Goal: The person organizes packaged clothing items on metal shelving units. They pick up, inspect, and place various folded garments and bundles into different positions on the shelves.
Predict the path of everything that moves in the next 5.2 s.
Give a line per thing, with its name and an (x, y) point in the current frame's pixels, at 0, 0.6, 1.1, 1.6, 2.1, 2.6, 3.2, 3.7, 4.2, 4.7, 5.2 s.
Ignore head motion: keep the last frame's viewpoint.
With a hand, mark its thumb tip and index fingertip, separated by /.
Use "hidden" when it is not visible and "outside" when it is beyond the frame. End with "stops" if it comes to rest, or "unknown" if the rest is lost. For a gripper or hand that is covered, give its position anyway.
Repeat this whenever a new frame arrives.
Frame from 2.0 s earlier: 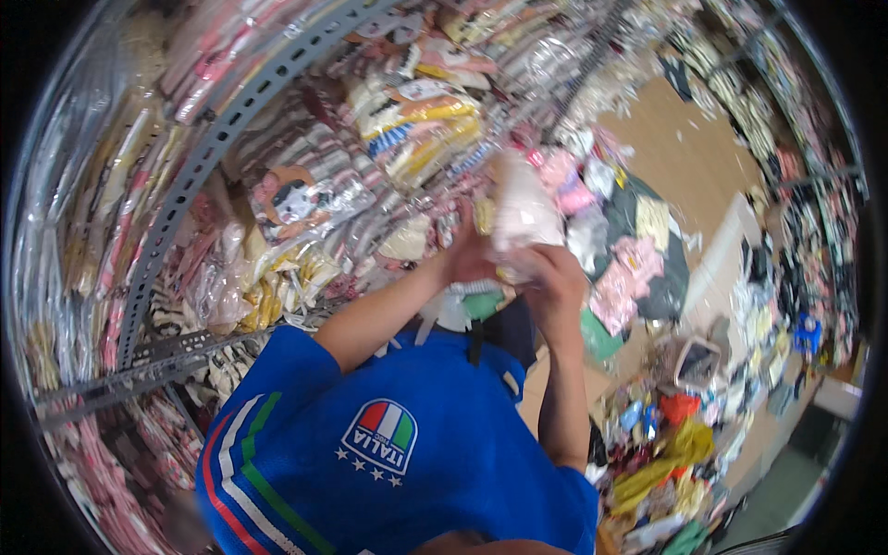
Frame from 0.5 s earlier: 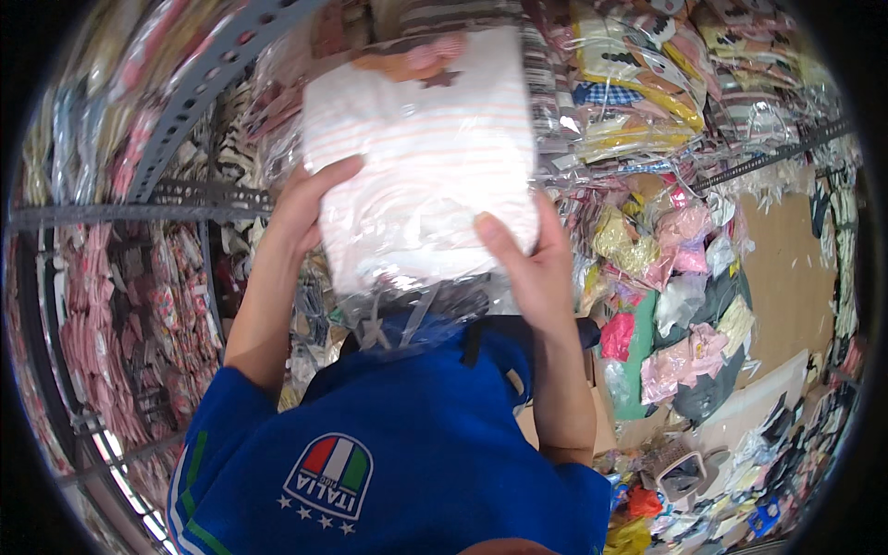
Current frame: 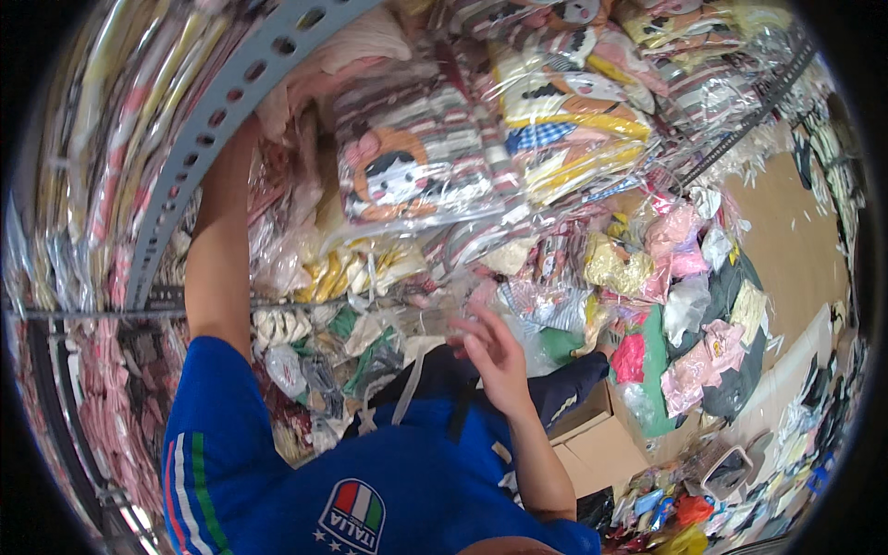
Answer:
white packaged shirt with pale pink stripes: (333, 62) (429, 12) (429, 12) (429, 12) (429, 12) hidden hidden hidden hidden hidden hidden
gray striped packaged shirt with cartoon girl: (527, 14) (527, 14) outside (573, 106) (576, 133) (622, 208) (645, 246) (601, 306) (593, 316) (622, 308) (389, 126)
left hand: (253, 69)/(267, 70) (351, 17)/(343, 18) outside (517, 123)/(505, 90) (518, 183)/(528, 143) (561, 118)/(574, 127) (614, 408)/(656, 372) (558, 308)/(580, 269) (567, 285)/(585, 255) (560, 456)/(585, 284) (297, 84)/(323, 80)
right hand: (469, 340)/(473, 307) (537, 376)/(542, 365) (574, 377)/(576, 367) (637, 267)/(631, 244) (627, 219)/(632, 210) (683, 292)/(695, 295) (678, 335)/(686, 300) (711, 334)/(698, 296) (722, 323)/(701, 287) (638, 392)/(658, 305) (614, 383)/(620, 344)

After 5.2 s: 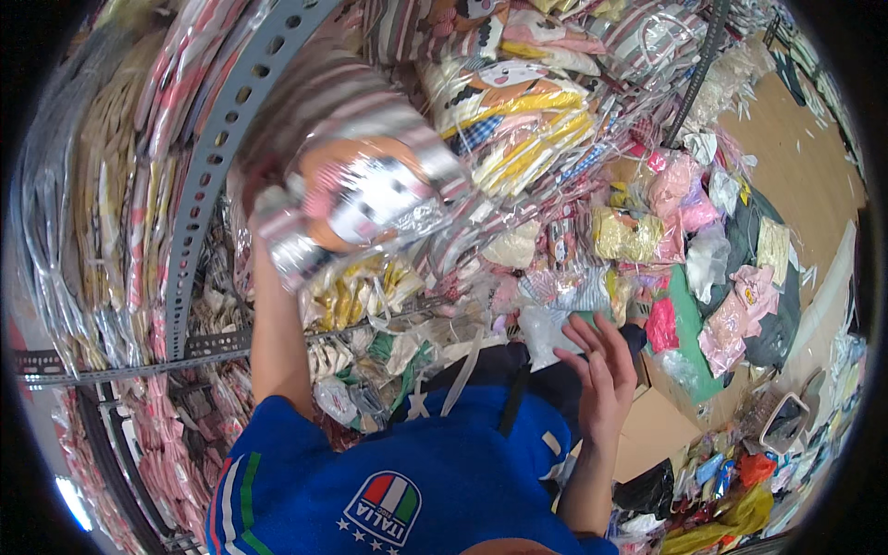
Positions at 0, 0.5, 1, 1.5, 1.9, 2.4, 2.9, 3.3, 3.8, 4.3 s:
gray striped packaged shirt with cartoon girl: (347, 166) (310, 94) (314, 92) (320, 90) stops
gray striped packaged shirt with cartoon girl: (423, 25) (423, 25) (442, 17) (371, 113) (365, 140) (355, 167) (363, 172) (356, 175) stops
pale pink and cream packaged cartoon shirts: (548, 35) (548, 35) (548, 35) (548, 35) (548, 35) (548, 35) (548, 35) (543, 35) (537, 32) (482, 85)
left hand: (262, 154)/(284, 143) (242, 93)/(255, 94) (398, 34)/(379, 30) (307, 127)/(298, 96) (325, 108)/(316, 92) (324, 125)/(316, 116) (346, 101)/(335, 98) (527, 56)/(530, 26) (477, 35)/(481, 8) (456, 183)/(472, 151)
right hand: (592, 357)/(597, 316) (563, 377)/(578, 355) (572, 366)/(585, 352) (528, 322)/(535, 305) (403, 187)/(431, 184) (412, 150)/(424, 143) (378, 206)/(398, 162) (488, 229)/(507, 206) (573, 254)/(589, 240) (574, 136)/(571, 137)

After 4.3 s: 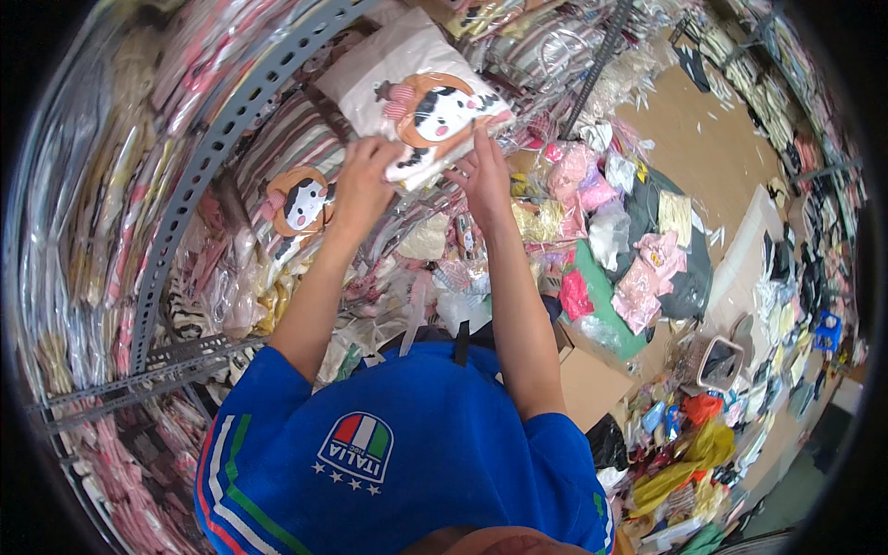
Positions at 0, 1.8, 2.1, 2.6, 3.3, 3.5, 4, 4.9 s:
pale pink and cream packaged cartoon shirts: (413, 97) (489, 94) (403, 82) (386, 76) (406, 72) stops
left hand: (386, 175)/(400, 148) (421, 147)/(392, 111) (420, 212)/(407, 190) (396, 104)/(365, 83) (474, 3)/(446, 10) outside/(436, 19) (453, 3)/(428, 27) outside/(428, 10)
right hand: (479, 133)/(476, 134) (555, 149)/(530, 133) (405, 100)/(416, 111) (510, 160)/(505, 169) (573, 205)/(567, 215) (593, 227)/(587, 236) (604, 254)/(602, 262) (600, 269)/(599, 271)

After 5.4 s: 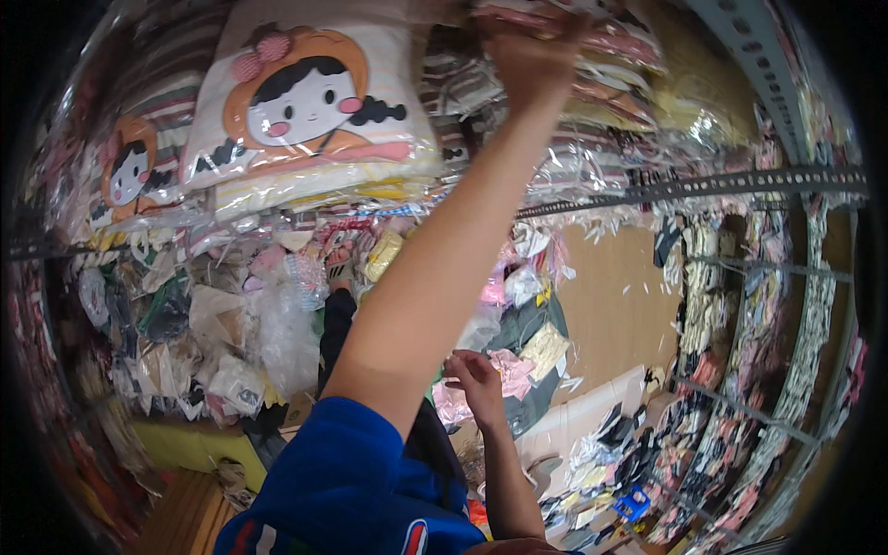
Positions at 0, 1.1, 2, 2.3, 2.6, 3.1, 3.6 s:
bundle of pink packaged cartoon shirts: (576, 28) (610, 30) (599, 57) (595, 66) (591, 75) (576, 43) hidden
gray striped packaged shirt with cartoon girl: (458, 76) (458, 76) (522, 142) (518, 273) (537, 338) (553, 368) (570, 392)
left hand: (582, 25)/(543, 26) (583, 6)/(543, 13) outside outside outside outside/(543, 0) (480, 318)/(465, 295)
right hand: (454, 362)/(453, 356) (514, 237)/(506, 228) (520, 158)/(518, 151) (515, 329)/(524, 311) (525, 377)/(534, 354) (549, 399)/(556, 380) (542, 407)/(547, 392)

